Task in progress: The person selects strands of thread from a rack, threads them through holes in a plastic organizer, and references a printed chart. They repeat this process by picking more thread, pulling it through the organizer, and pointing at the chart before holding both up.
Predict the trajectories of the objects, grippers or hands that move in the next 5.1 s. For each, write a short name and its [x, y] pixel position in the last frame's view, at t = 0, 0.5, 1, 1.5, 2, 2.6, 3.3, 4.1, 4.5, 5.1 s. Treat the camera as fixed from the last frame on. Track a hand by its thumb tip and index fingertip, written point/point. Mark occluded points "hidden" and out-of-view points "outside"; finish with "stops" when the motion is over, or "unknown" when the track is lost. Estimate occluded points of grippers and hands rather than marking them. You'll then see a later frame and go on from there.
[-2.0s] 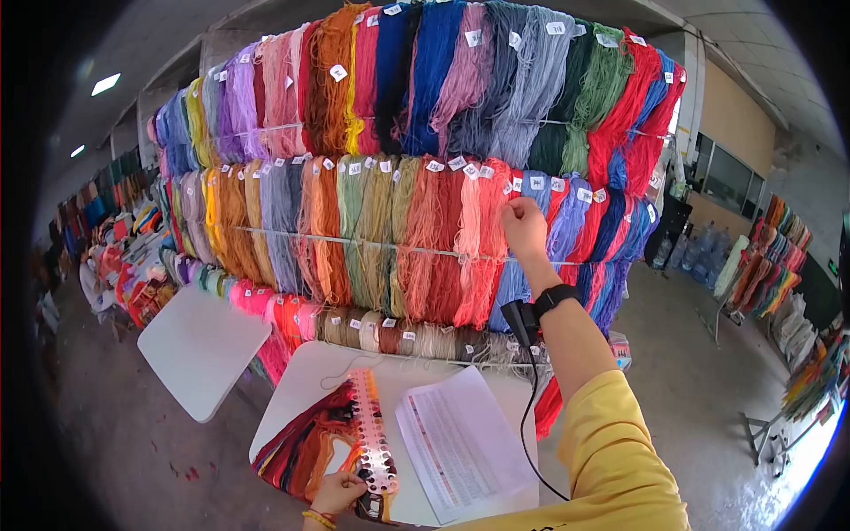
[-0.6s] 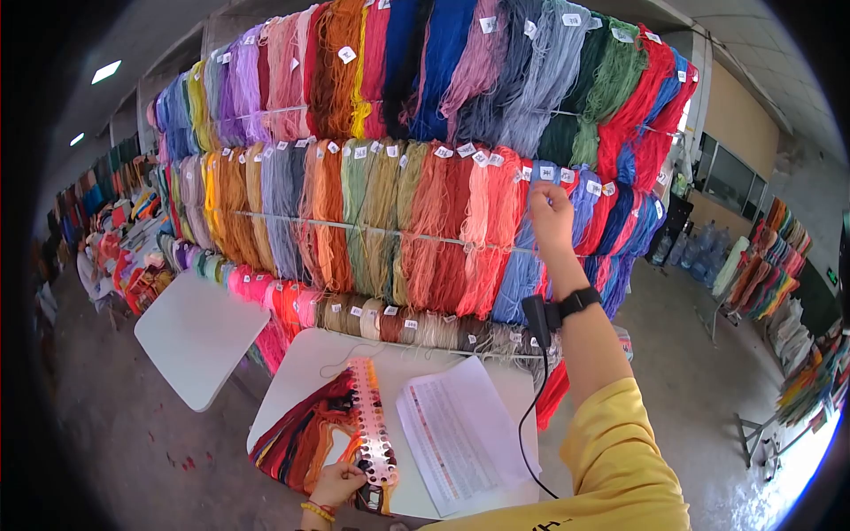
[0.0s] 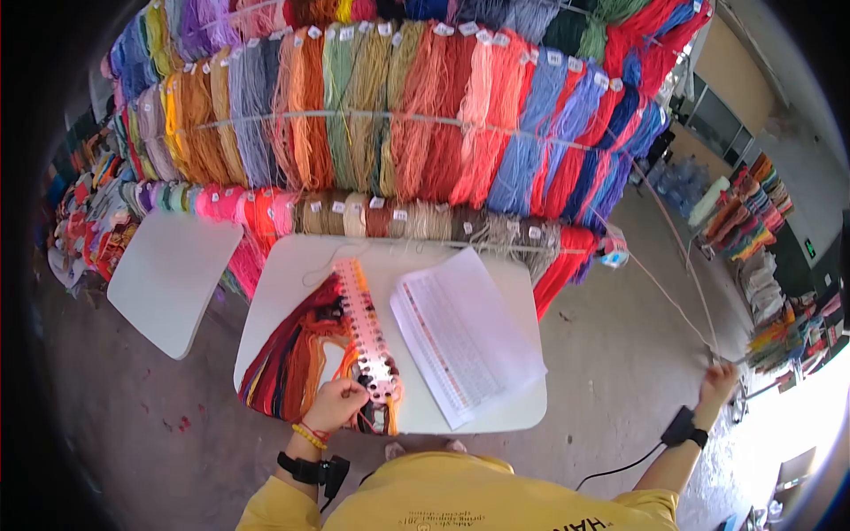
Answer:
coral pink thread strand: [680, 292] [562, 364] [519, 399] [514, 420] [499, 426] [478, 399] [479, 398] [501, 412] [499, 414] [505, 409]
left hand: [367, 395]/[365, 397] [396, 403]/[395, 373] [470, 451]/[468, 450] [432, 466]/[428, 467] [406, 444]/[410, 445] [373, 406]/[378, 401] [370, 400]/[376, 401] [369, 416]/[380, 415] [374, 419]/[383, 417] [367, 420]/[373, 413]
right hand: [734, 364]/[730, 371] [482, 370]/[484, 365] [479, 435]/[479, 430] [588, 339]/[592, 321] [419, 445]/[411, 432] [384, 390]/[384, 386] [386, 398]/[384, 391] [399, 388]/[400, 376] [373, 388]/[383, 395] [366, 385]/[372, 388]

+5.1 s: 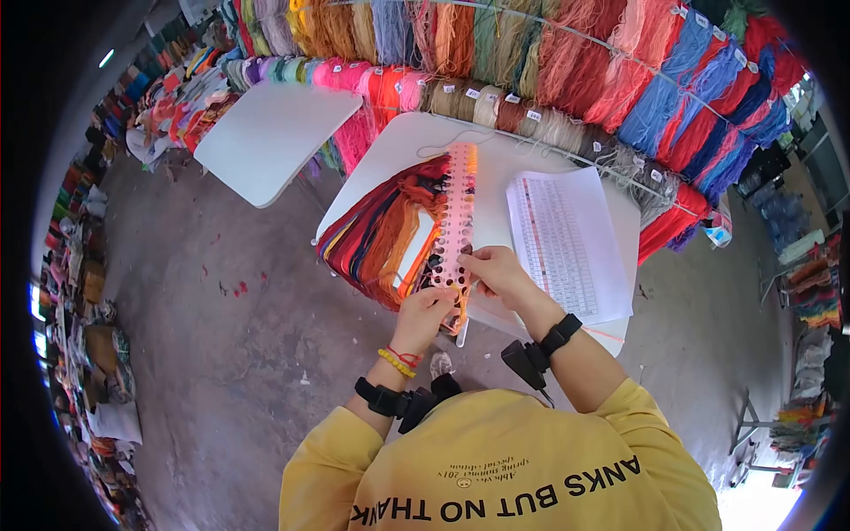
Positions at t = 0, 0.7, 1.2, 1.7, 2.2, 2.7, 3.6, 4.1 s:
pink organizer loaded with threads: [457, 218] [456, 224] [409, 312] [353, 349] [235, 327] [173, 319] [112, 293] [134, 192]
printed color chart sheets: [568, 247] [568, 247] [568, 247] [568, 247] [583, 241] [396, 184] [165, 234] [159, 192]
coral pink thread strand: [591, 331] [364, 343] [482, 417] [457, 452] hidden hidden hidden hidden
left hand: [450, 297]/[457, 294] [274, 307]/[272, 300] [411, 342]/[419, 333] [361, 398]/[364, 388] [233, 370]/[236, 363] [169, 350]/[173, 343] [114, 290]/[114, 287] [133, 185]/[134, 184]
right hand: [462, 260]/[465, 266] [489, 284]/[494, 293] [481, 399]/[480, 403] [564, 302]/[570, 285] [611, 267]/[633, 274] [362, 203]/[374, 205] [154, 215]/[155, 212] [144, 180]/[146, 179]

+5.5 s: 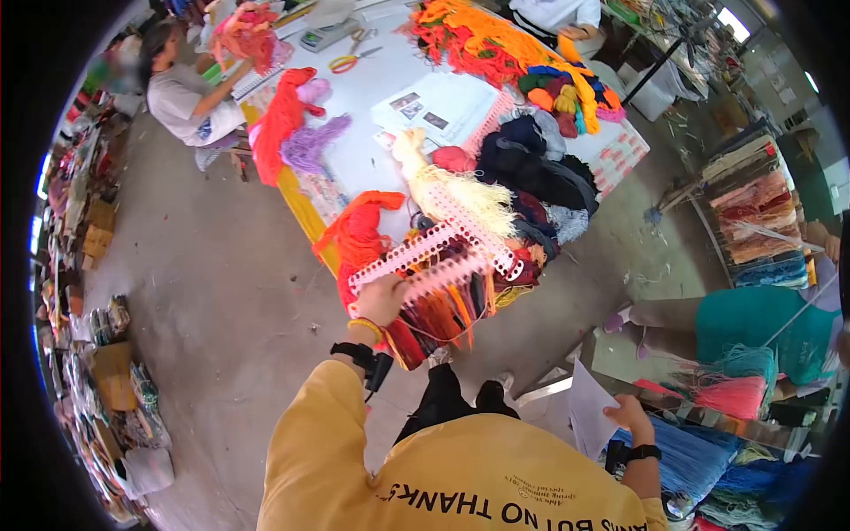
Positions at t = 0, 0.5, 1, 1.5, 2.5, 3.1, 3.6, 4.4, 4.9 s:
pink organizer loaded with threads: [442, 276] [412, 256] [412, 256] [412, 256] [412, 256] [412, 256] [412, 256] hidden hidden
printed color chart sheets: [591, 412] [580, 376] [579, 398] [576, 432] outside outside outside outside outside
empty pink thread organizer: [474, 230] [474, 230] [474, 223] [561, 256] [583, 525] outside outside outside outside
left hand: [407, 285]/[401, 288] [409, 223]/[400, 215] [427, 187]/[428, 191] [483, 189]/[482, 181] [599, 486]/[599, 484] outside outside outside outside
right hand: [606, 412]/[613, 407] [607, 390]/[615, 386] [595, 417]/[604, 414] [593, 442]/[607, 425] outside outside outside outside outside

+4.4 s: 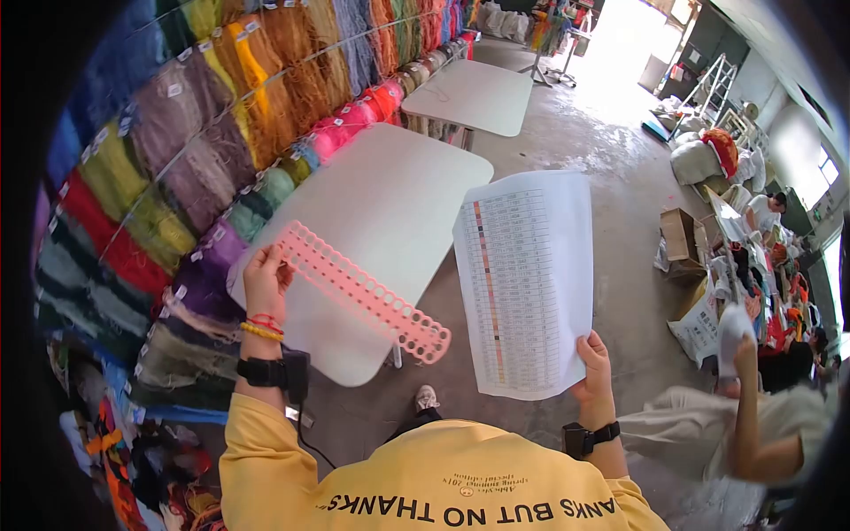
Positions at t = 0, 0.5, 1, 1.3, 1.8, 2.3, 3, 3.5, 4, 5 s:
printed color chart sheets: [525, 283] [522, 237] [517, 199] [516, 195] [489, 178] [469, 152] [396, 191] [381, 202] stops
empty pink thread organizer: [361, 291] [356, 278] [362, 270] [366, 252] [406, 247] [439, 241] [439, 245] [449, 248] [457, 250] [415, 248]
left hand: [273, 245]/[278, 250] [308, 216]/[295, 208] [392, 275]/[364, 244] [412, 286]/[391, 255] [405, 280]/[406, 259] [424, 250]/[433, 230] [446, 252]/[438, 239] [443, 265]/[421, 242] [450, 243]/[427, 221] [398, 257]/[391, 250]
right hand: [580, 336]/[574, 327] [576, 275]/[569, 266] [575, 222]/[566, 217] [575, 207]/[565, 204] [547, 179]/[538, 178] [522, 151]/[515, 150] [446, 152]/[441, 153] [467, 174]/[449, 160] [485, 182]/[458, 169] [440, 184]/[420, 171]

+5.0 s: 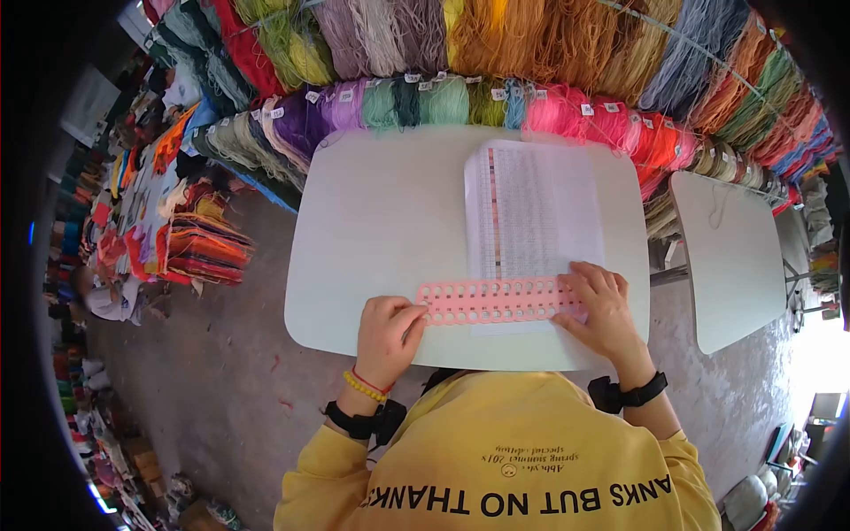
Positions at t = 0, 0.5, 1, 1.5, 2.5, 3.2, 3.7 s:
left hand: [420, 321]/[422, 310] [417, 318]/[421, 309] [418, 316]/[421, 309] [417, 315]/[420, 309] [418, 317]/[420, 311] [442, 325]/[436, 322] [436, 319]/[432, 320]
right hand: [562, 318]/[569, 280] [512, 240]/[508, 205] [488, 227]/[493, 188] [494, 224]/[508, 187] [531, 228]/[538, 191] [568, 251]/[565, 222] [737, 281]/[732, 263]

